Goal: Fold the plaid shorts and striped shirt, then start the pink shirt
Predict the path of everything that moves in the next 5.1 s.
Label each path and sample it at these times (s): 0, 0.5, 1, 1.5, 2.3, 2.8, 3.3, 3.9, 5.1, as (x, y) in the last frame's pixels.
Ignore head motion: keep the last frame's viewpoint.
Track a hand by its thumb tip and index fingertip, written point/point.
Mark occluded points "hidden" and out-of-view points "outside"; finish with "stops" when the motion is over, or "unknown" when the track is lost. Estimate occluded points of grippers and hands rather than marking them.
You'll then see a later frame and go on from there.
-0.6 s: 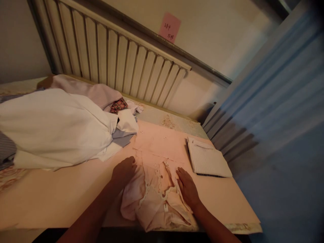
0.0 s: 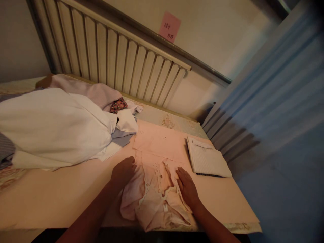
pink shirt: (157, 186) (157, 186) (157, 186) (157, 186) (157, 186) (157, 186) (160, 187) (158, 186) (162, 200)
left hand: (133, 165)/(133, 165) (133, 165)/(133, 166) (133, 165)/(133, 166) (133, 165)/(133, 166) (130, 168)/(132, 166) (131, 198)/(131, 195) (153, 228)/(148, 219) (142, 220)/(143, 221) (133, 232)/(146, 220)
right hand: (178, 179)/(175, 170) (178, 179)/(176, 171) (178, 179)/(176, 171) (178, 179)/(176, 171) (179, 180)/(176, 171) (189, 188)/(186, 182) (187, 227)/(187, 218) (188, 220)/(185, 223) (199, 229)/(191, 220)

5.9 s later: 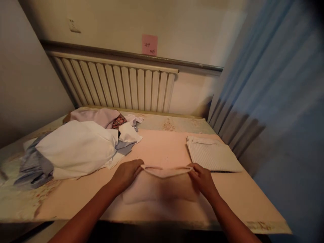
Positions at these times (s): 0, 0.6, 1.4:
pink shirt: (163, 186) (161, 175) (163, 173)
left hand: (141, 166)/(142, 168) (146, 152)/(144, 153) (158, 171)/(158, 162)
right hand: (190, 170)/(186, 169) (179, 156)/(178, 154) (180, 156)/(178, 154)

